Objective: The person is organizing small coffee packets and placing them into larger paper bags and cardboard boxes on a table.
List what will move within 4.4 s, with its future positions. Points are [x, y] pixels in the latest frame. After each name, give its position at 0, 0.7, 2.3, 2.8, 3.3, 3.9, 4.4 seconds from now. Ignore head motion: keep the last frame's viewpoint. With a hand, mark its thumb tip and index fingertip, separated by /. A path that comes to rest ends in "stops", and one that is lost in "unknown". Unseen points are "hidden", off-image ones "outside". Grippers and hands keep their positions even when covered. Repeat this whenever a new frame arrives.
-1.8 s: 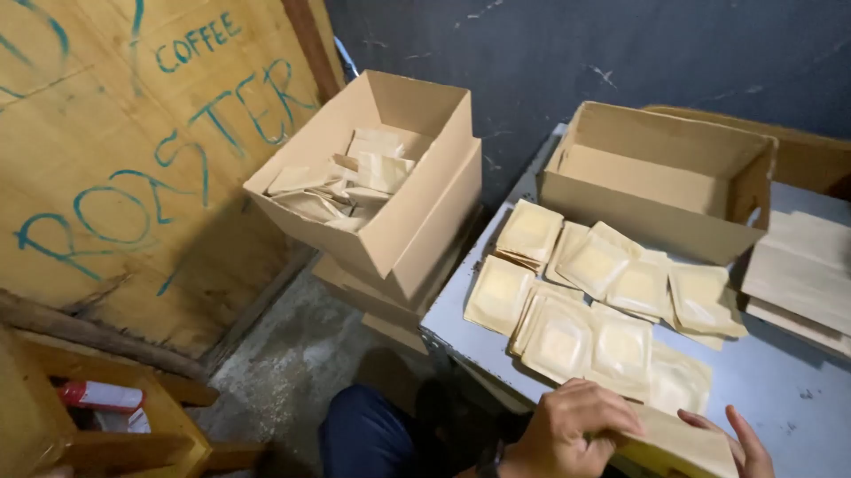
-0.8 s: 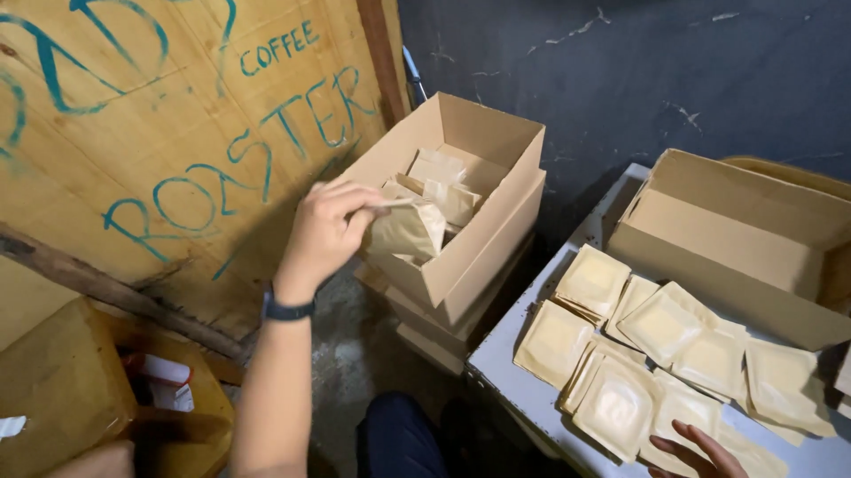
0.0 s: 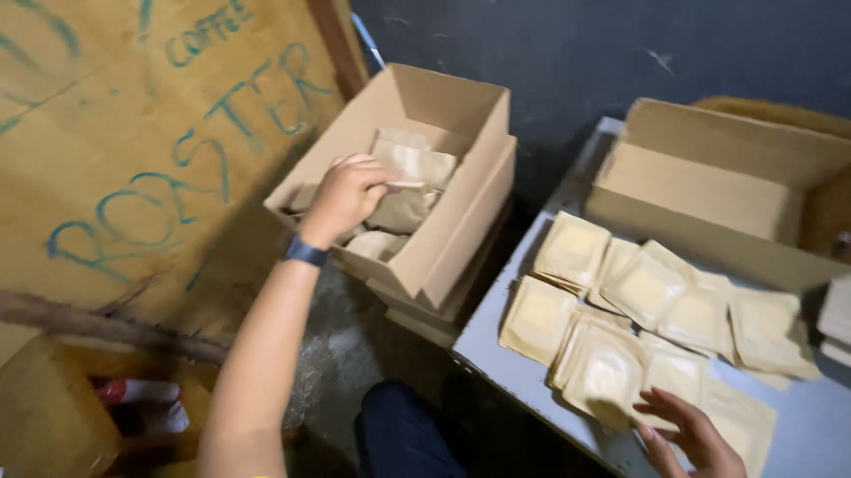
filled brown paper bag: [402, 206] [392, 214] [383, 217] stops
brown paper bag: outside outside [656, 432] [658, 437] [649, 447] outside [651, 459]
left hand: [391, 188]/[403, 183] [405, 230]/[412, 198] outside/[709, 424] outside/[630, 453] outside/[605, 429] outside outside
right hand: [640, 430]/[653, 394] [795, 389]/[812, 371] outside/[706, 429] outside/[762, 463] outside outside outside

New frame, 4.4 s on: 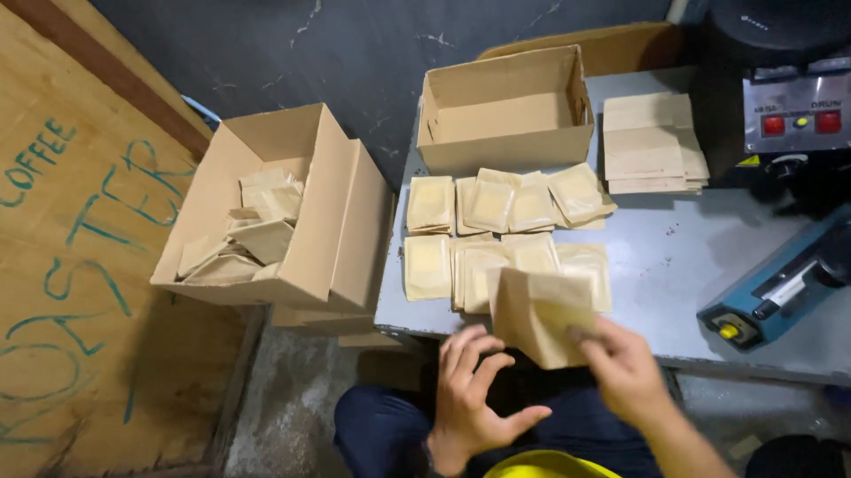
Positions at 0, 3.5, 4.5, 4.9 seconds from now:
brown paper bag: [543, 316] [456, 339] [386, 321] [389, 320]
left hand: [545, 406]/[510, 364] [393, 306]/[416, 289] [324, 313]/[348, 293] [327, 309]/[353, 290]

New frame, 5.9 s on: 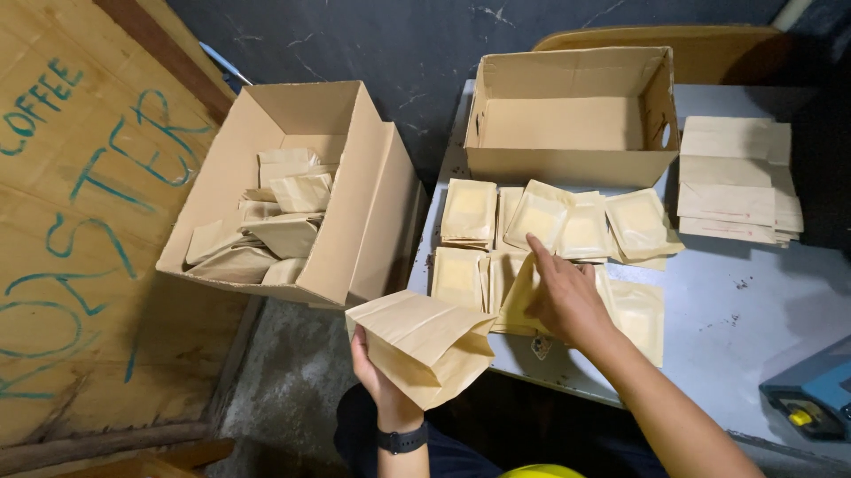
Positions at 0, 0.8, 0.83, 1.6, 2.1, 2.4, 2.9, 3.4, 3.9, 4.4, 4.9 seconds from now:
brown paper bag: [423, 345] [424, 330] [423, 330] [467, 352] [452, 353] [433, 349] [432, 350] [432, 349] [434, 345] [427, 339] [434, 340]
small coffee packet: [521, 299] [500, 363] [493, 363] hidden hidden hidden hidden hidden hidden hidden hidden
small coffee packet: [600, 289] [600, 289] [600, 289] [600, 289] [600, 289] [600, 289] [580, 294] [611, 305] [526, 390] [451, 414] [482, 402]
left hand: [358, 323]/[390, 302] [365, 317]/[394, 295] [364, 318]/[395, 294] [395, 331]/[416, 306] [389, 334]/[415, 311] [372, 336]/[396, 314] [374, 338]/[394, 317] [375, 337]/[401, 313] [375, 334]/[401, 311] [374, 334]/[403, 304] [377, 335]/[411, 304]
right hand: [537, 315]/[530, 240] [538, 369]/[511, 365] [523, 365]/[507, 362] [497, 396]/[487, 395] [492, 398]/[480, 385] [573, 337]/[557, 308] [583, 338]/[564, 298] [623, 301]/[617, 294] [624, 388]/[596, 401] [544, 422]/[522, 429] [525, 436]/[504, 410]

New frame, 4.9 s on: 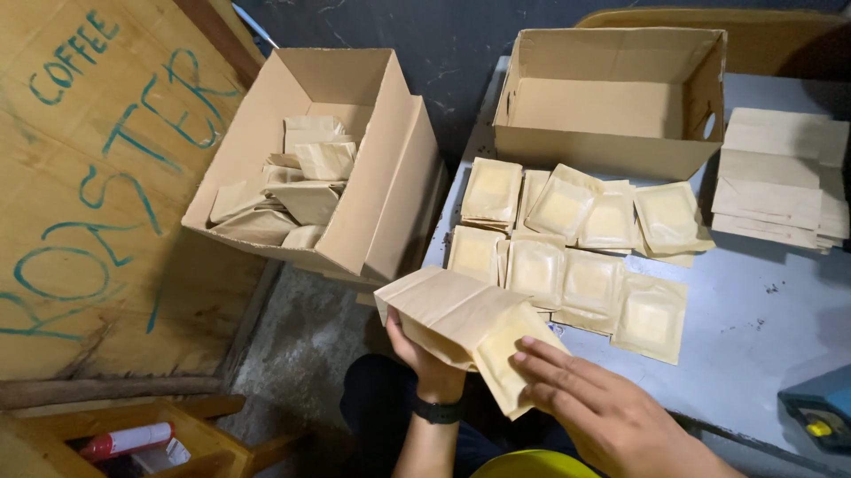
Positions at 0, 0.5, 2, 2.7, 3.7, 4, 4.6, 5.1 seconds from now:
brown paper bag: [449, 315] [466, 326] [481, 335] [452, 337] [452, 334] [452, 330] stops
small coffee packet: [536, 272] [536, 272] [536, 272] [532, 275] [537, 275] [558, 271] [497, 366] hidden
left hand: [393, 304]/[429, 278] [403, 312]/[439, 278] [423, 310]/[467, 283] [399, 318]/[438, 288] [401, 320]/[434, 294] [399, 320]/[433, 293] [403, 316]/[439, 288] [408, 317]/[445, 287]
right hand: [537, 413]/[518, 386] [523, 374]/[514, 375] [526, 388]/[513, 372] [534, 300]/[532, 238] [544, 286]/[544, 232] [564, 281]/[573, 275] [511, 374]/[506, 365] [480, 371]/[459, 361]

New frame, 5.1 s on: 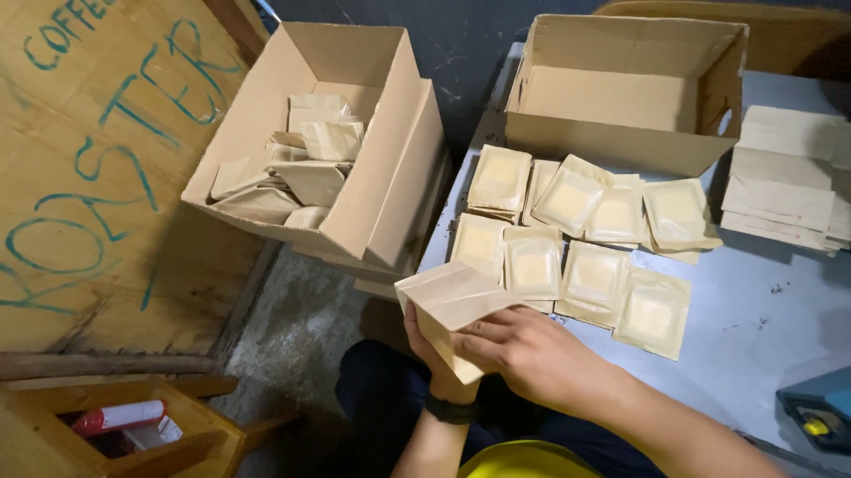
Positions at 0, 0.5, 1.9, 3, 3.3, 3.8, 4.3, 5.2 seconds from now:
brown paper bag: [455, 312] [473, 327] [468, 328] [464, 323] [465, 320] [472, 326] [458, 336] [458, 333]
small coffee packet: [533, 266] [533, 266] [530, 271] [508, 367] [487, 353] hidden hidden hidden
left hand: [412, 303]/[450, 275] [425, 309]/[460, 282] [411, 310]/[458, 282] [414, 311]/[450, 283] [415, 312]/[452, 282] [417, 316]/[457, 289] [396, 324]/[440, 293] [398, 319]/[439, 291]
right hand: [484, 360]/[463, 349] [484, 366]/[481, 355] [538, 285]/[531, 231] [562, 374]/[509, 347] [503, 357]/[486, 327] [494, 364]/[482, 348] [543, 265]/[542, 256] [532, 287]/[540, 251]

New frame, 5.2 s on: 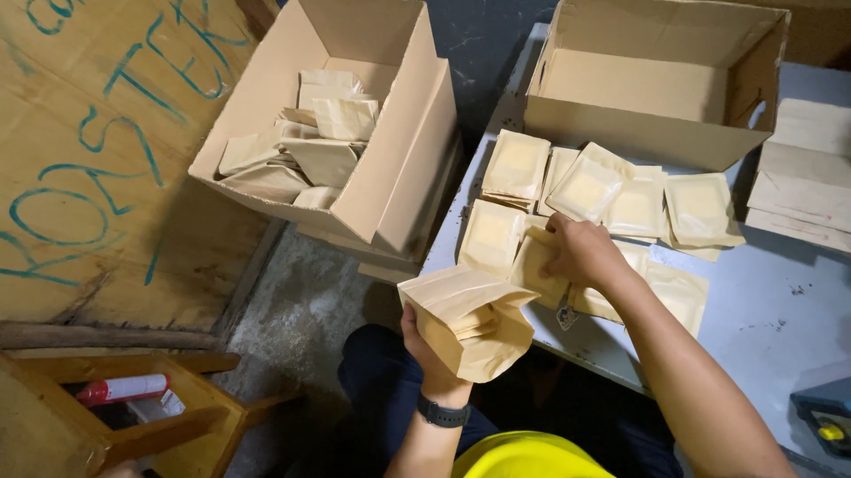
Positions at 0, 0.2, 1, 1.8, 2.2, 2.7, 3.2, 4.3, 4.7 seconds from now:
brown paper bag: [468, 320] [469, 320] [468, 309] [496, 328] [546, 344] [637, 356] [791, 326] [810, 298] [805, 287]
small coffee packet: [540, 266] [545, 259] [525, 373] hidden hidden hidden hidden hidden hidden
left hand: [407, 304]/[450, 277] [407, 304]/[452, 273] [416, 302]/[453, 276] [447, 311]/[481, 285] [482, 314]/[508, 296] [568, 289]/[614, 289] [708, 267]/[760, 292] [759, 290]/[746, 279] [753, 263]/[744, 252]
right hand: [544, 276]/[553, 240] [553, 257]/[567, 244] [562, 408]/[555, 391] [508, 357]/[491, 328] [560, 387]/[533, 345] [790, 468]/[810, 411] [806, 348]/outside [801, 322]/[831, 324] [824, 327]/outside

